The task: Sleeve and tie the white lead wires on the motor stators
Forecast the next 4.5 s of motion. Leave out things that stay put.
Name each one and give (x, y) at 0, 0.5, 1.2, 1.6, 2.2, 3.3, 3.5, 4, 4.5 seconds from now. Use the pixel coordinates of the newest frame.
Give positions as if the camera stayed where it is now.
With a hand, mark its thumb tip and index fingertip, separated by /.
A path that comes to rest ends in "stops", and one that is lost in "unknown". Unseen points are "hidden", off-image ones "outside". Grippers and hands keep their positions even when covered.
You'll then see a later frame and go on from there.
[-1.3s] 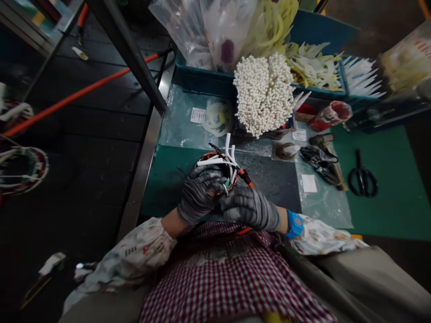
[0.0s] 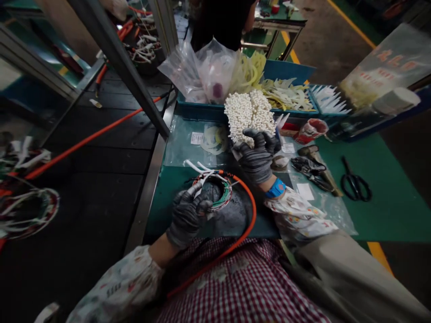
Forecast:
motor stator with orange cable and white leads: (213, 191) (214, 189) (215, 189) (213, 189) (215, 188) (212, 187) (212, 185) (214, 199) (221, 199)
white cable tie: hidden (245, 212) (217, 188) (219, 205) (221, 207) (215, 207) (210, 205) (225, 240) (231, 240)
left hand: (211, 203)/(210, 202) (215, 208)/(210, 201) (216, 207)/(213, 201) (217, 208)/(213, 201) (218, 207)/(214, 201) (207, 185)/(206, 173) (206, 178)/(205, 168) (210, 209)/(209, 192) (217, 208)/(221, 192)
right hand: (233, 146)/(234, 146) (262, 183)/(263, 181) (223, 217)/(222, 209) (218, 191)/(212, 191) (220, 213)/(217, 208) (280, 159)/(285, 160) (279, 169)/(281, 167) (229, 230)/(224, 216) (231, 225)/(224, 220)

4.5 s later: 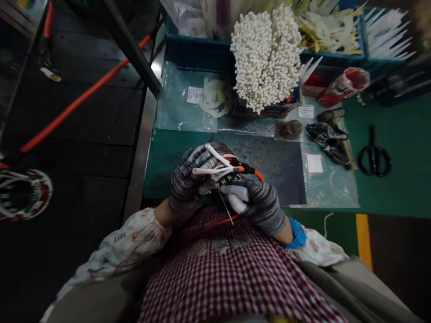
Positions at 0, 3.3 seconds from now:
motor stator with orange cable and white leads: (219, 167) (237, 153)
left hand: (214, 176)/(219, 160) (235, 162)/(241, 137)
right hand: (228, 193)/(221, 188) (238, 168)/(227, 154)

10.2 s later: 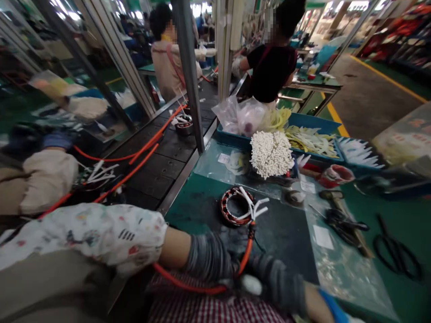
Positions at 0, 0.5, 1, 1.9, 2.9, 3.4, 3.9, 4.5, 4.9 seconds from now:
motor stator with orange cable and white leads: (237, 206) (235, 210) (223, 214) (221, 212) (224, 212) (221, 207) (220, 208) (220, 208) (223, 211)
curved green circuit board: hidden hidden hidden hidden hidden (263, 206) (231, 216) (237, 217) (253, 209)
left hand: (232, 278)/(223, 272) (225, 225)/(228, 220) (212, 211)/(215, 219) (240, 199)/(242, 196) (248, 213)/(255, 203) (246, 215)/(251, 208) (216, 168)/(218, 168) (217, 167)/(217, 166) (223, 229)/(227, 228)
right hand: (244, 280)/(232, 265) (252, 255)/(241, 253) (234, 224)/(229, 225) (255, 210)/(252, 202) (253, 232)/(246, 227) (260, 210)/(263, 207) (227, 220)/(226, 217) (233, 224)/(233, 222) (264, 203)/(250, 204)

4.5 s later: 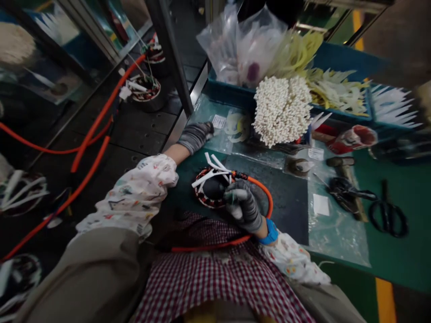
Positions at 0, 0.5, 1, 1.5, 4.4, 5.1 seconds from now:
motor stator with orange cable and white leads: (213, 187) (217, 188) (213, 188) (213, 187) (239, 196) (219, 177)
curved green circuit board: (232, 196) (252, 186) (218, 193) (206, 196) (231, 219) (214, 191)
left hand: (210, 133)/(210, 132) (218, 205)/(222, 202) (209, 215)/(219, 212) unknown
right hand: (228, 204)/(227, 201) (266, 179)/(249, 179) (220, 202)/(213, 191) (206, 201)/(205, 194) (248, 217)/(244, 209) (227, 178)/(219, 175)

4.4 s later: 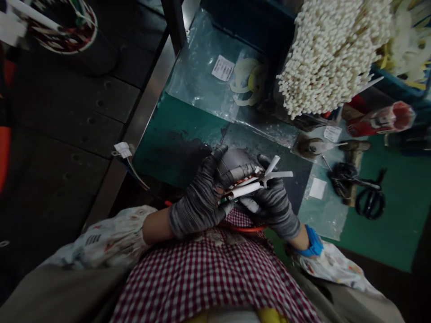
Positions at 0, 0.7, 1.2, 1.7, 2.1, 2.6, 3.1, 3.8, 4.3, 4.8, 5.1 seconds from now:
motor stator with orange cable and white leads: (239, 178) (216, 154) stops
curved green circuit board: (226, 200) (208, 168) (211, 167) (221, 169) (222, 169) (222, 168) (222, 168) (222, 170) (222, 170) (210, 168) (203, 166)
white cable tie: hidden hidden hidden (247, 191) (239, 194) (239, 194) (233, 190) (229, 184) (224, 173) (227, 174) (229, 175)
left hand: (231, 196)/(253, 166) (210, 158)/(207, 122) (209, 182)/(218, 169) (209, 172)/(219, 169) (223, 175)/(219, 172) (222, 176)/(220, 173) (222, 176)/(219, 173) (220, 178)/(226, 169) (225, 178)/(227, 170) (224, 175)/(226, 169) (207, 171)/(217, 170)
right hand: (243, 196)/(239, 188) (227, 155)/(217, 149) (304, 116)/(319, 112) (291, 172)/(295, 171) (272, 212)/(252, 205) (278, 224)/(248, 210) (244, 213)/(232, 202) (226, 173)/(218, 170) (226, 186)/(220, 181) (207, 160)/(206, 159) (232, 148)/(238, 129)

